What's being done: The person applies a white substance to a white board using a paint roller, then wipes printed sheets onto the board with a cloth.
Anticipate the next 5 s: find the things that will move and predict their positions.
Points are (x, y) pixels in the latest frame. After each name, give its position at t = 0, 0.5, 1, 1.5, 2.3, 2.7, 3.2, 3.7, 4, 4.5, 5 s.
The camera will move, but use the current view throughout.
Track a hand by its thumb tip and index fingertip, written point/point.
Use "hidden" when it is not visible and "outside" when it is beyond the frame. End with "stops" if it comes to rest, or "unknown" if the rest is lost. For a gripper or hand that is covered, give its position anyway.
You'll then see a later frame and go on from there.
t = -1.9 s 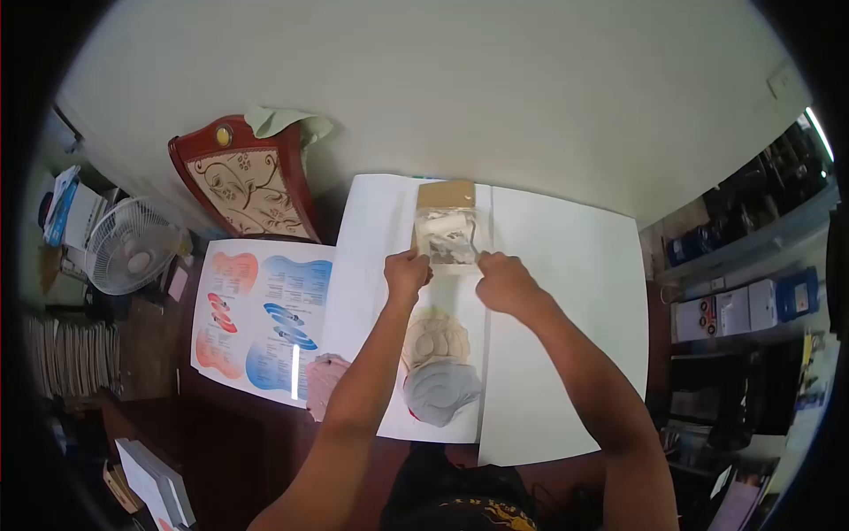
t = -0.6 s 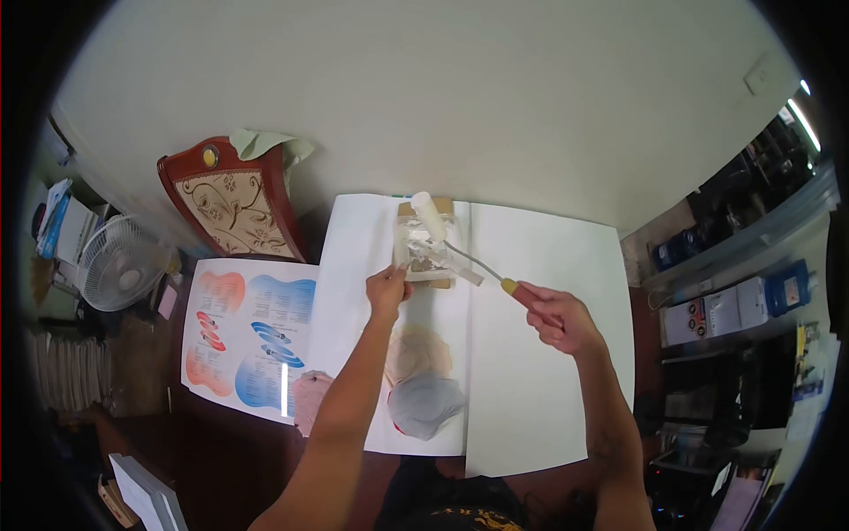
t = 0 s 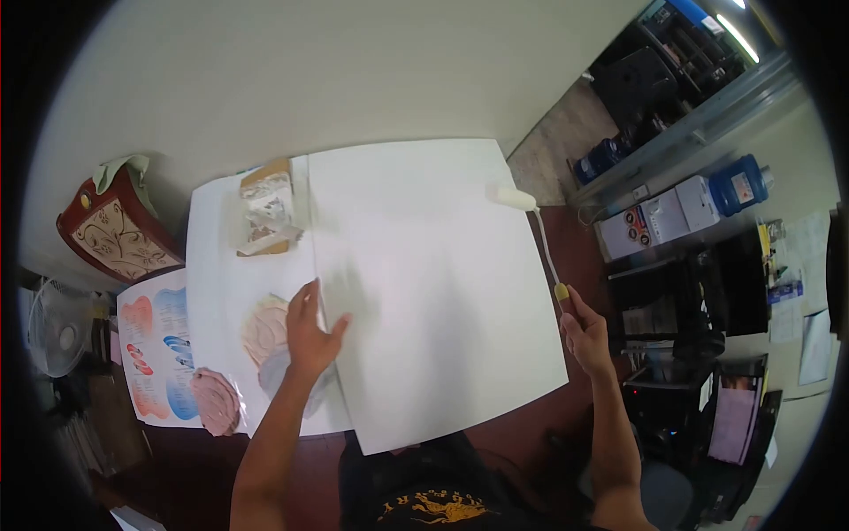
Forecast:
small paint roller with red and yellow handle: (547, 247) (530, 210) (492, 186) (469, 161) (531, 282) (506, 166) (555, 284) (556, 327) (584, 433) (542, 266) (561, 277)
left hand: (349, 319)/(316, 281) (427, 329)/(401, 277) (426, 328)/(399, 275) unknown
right hand: (563, 320)/(565, 292) (553, 258)/(548, 233) (524, 228)/(520, 207) (489, 199)/(487, 183) (557, 337)/(558, 307) (528, 191)/(528, 184) (580, 333)/(580, 304) (571, 382)/(576, 354) (600, 483)/(605, 456) (560, 316)/(562, 294) (600, 317)/(594, 292)

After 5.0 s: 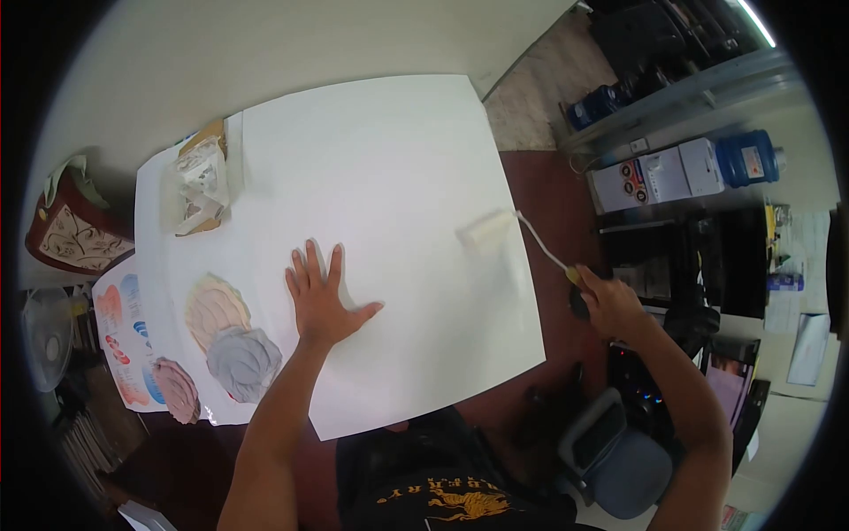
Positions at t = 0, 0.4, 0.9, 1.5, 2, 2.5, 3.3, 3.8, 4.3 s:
small paint roller with red and yellow handle: (541, 244) (491, 175) (494, 256) (472, 272) (439, 123) (543, 348) (323, 262) (292, 244) (269, 255)
right hand: (586, 299)/(581, 266) (526, 229)/(528, 205) (519, 327)/(522, 294) (503, 357)/(506, 318) (459, 169)/(462, 154) (569, 414)/(571, 383) (347, 392)/(361, 346) (323, 377)/(329, 328) (302, 387)/(303, 340)

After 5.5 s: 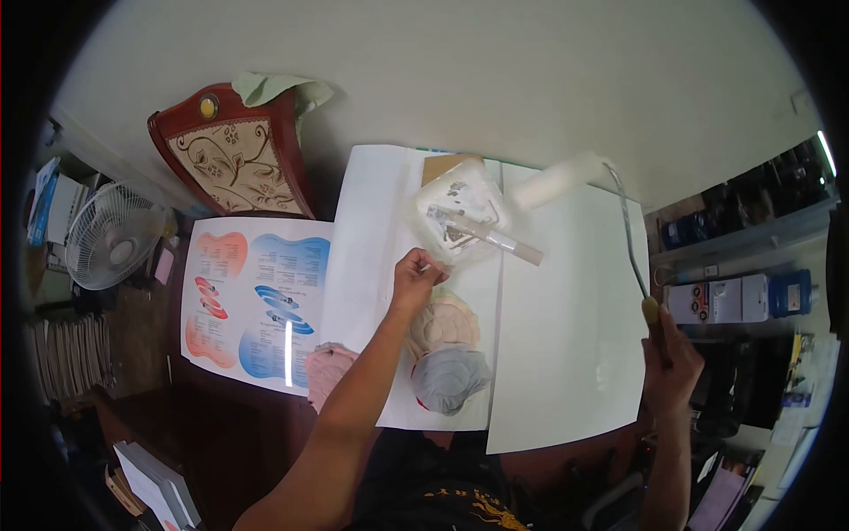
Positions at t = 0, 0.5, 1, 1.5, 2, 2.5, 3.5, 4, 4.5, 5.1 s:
small paint roller with red and yellow handle: (630, 242) (519, 248) (488, 249) (491, 260) (476, 262) (509, 266) (595, 301) (661, 370) (657, 358) (638, 405)
clear plastic tray: (460, 215) (486, 240) (492, 257) (509, 283) (484, 277) (493, 279) (471, 262) stops
flat metal spatula: (494, 236) (517, 266) (522, 284) (528, 316) (511, 303) (507, 309) (498, 302) stops
left hand: (440, 262)/(435, 263) (458, 278)/(454, 278) (462, 297)/(458, 297) (470, 309)/(465, 308) (453, 307)/(450, 307) (453, 308)/(448, 308) (434, 291)/(428, 295) (517, 385)/(509, 370) (561, 376)/(559, 337) (561, 374)/(554, 335)
right hand: (651, 344)/(663, 308) (610, 294)/(580, 269) (565, 265)/(561, 264) (535, 269)/(534, 269) (524, 270)/(518, 267) (574, 283)/(560, 270) (604, 367)/(619, 349) (657, 422)/(668, 404) (675, 396)/(673, 380) (654, 450)/(655, 428)

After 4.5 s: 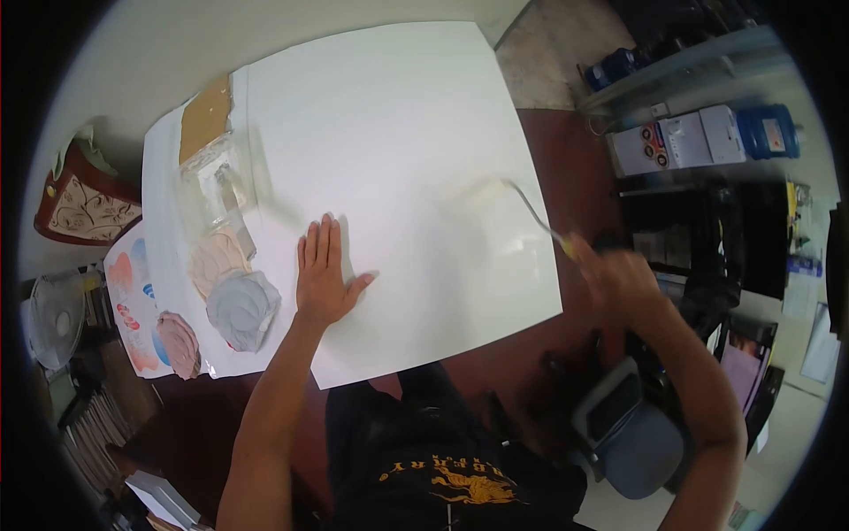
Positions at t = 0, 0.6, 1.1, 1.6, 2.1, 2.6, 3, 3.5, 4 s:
small paint roller with red and yellow handle: (533, 212) (527, 296) (506, 227) (475, 129) (503, 149) (438, 56) (438, 51) (520, 403) (530, 289)
right hand: (593, 275)/(579, 246) (567, 375)/(564, 335) (532, 306)/(538, 269) (516, 186)/(512, 154) (558, 206)/(547, 168) (474, 82)/(477, 73) (470, 89)/(471, 76) (523, 472)/(536, 449) (520, 360)/(537, 336)

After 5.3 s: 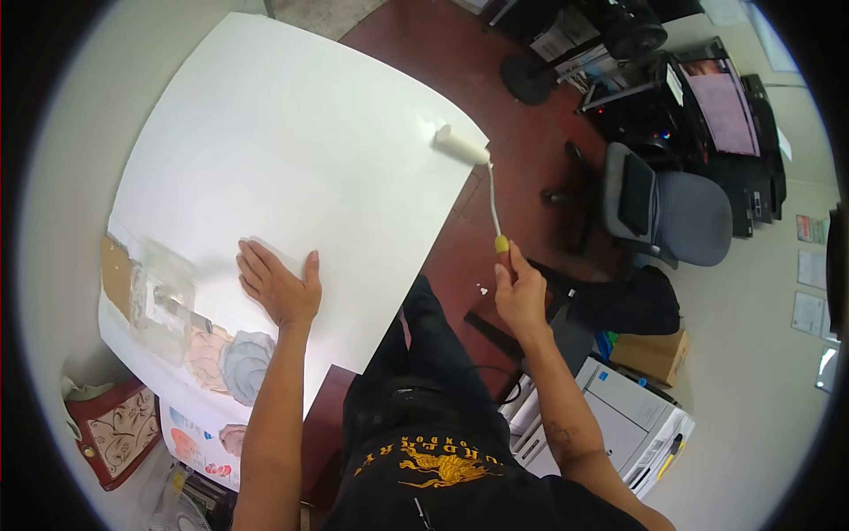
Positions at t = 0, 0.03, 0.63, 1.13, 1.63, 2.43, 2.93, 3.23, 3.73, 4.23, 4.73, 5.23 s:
small paint roller with red and yellow handle: (494, 202) (494, 199) (429, 97) (287, 159) (240, 198) (243, 227) (224, 228) (184, 244) (132, 375) (133, 372) (146, 343) (348, 108)
clear plastic tray: (162, 304) (162, 304) (162, 304) (162, 304) (162, 304) (164, 317) (169, 327) (169, 332) (169, 338) (166, 341) (164, 346) (175, 329)
flat metal spatula: (186, 313) (186, 313) (186, 313) (186, 313) (161, 338) (157, 337) (169, 371) (165, 376) (167, 381) (167, 380) (165, 380) (172, 361)
left hand: (311, 253)/(250, 242) (311, 254)/(250, 243) (302, 268)/(248, 252) (182, 342)/(199, 339) (179, 340)/(189, 338) (169, 372)/(163, 350) (166, 391)/(165, 374) (160, 402)/(160, 385) (172, 411)/(166, 394) (174, 411)/(168, 393) (170, 408)/(169, 396) (191, 391)/(169, 386)
right hand: (500, 270)/(512, 244) (501, 264)/(514, 239) (467, 192)/(467, 160) (368, 236)/(361, 199) (325, 281)/(318, 240) (334, 298)/(326, 259) (316, 299)/(307, 260) (280, 284)/(251, 246) (127, 358)/(131, 352) (120, 358)/(122, 349) (171, 318)/(147, 319) (453, 186)/(437, 145)

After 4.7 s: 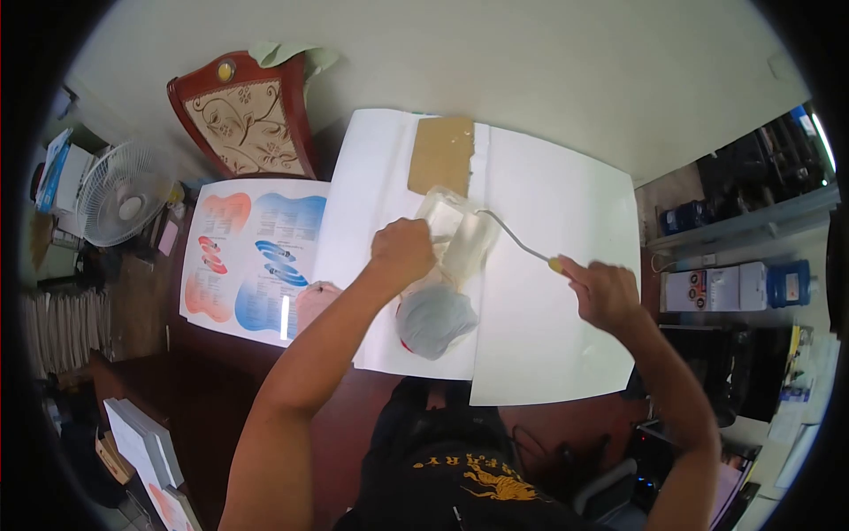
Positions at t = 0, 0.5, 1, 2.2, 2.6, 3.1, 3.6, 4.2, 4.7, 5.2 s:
small paint roller with red and yellow handle: (517, 242) (650, 327) (643, 251) (630, 205) (642, 269) (632, 314) (625, 342) (620, 386) (636, 382) (648, 202)
left hand: (416, 249)/(419, 243) (418, 263)/(406, 233) (547, 320)/(545, 273) (547, 317)/(529, 267) unknown
right hand: (576, 285)/(565, 260) (641, 388)/(652, 372) (656, 284)/(654, 280) (646, 233)/(648, 232) (664, 303)/(665, 291) (648, 359)/(651, 338) (632, 388)/(639, 372) (607, 429)/(619, 416) (632, 422)/(643, 406) (656, 235)/(658, 228)

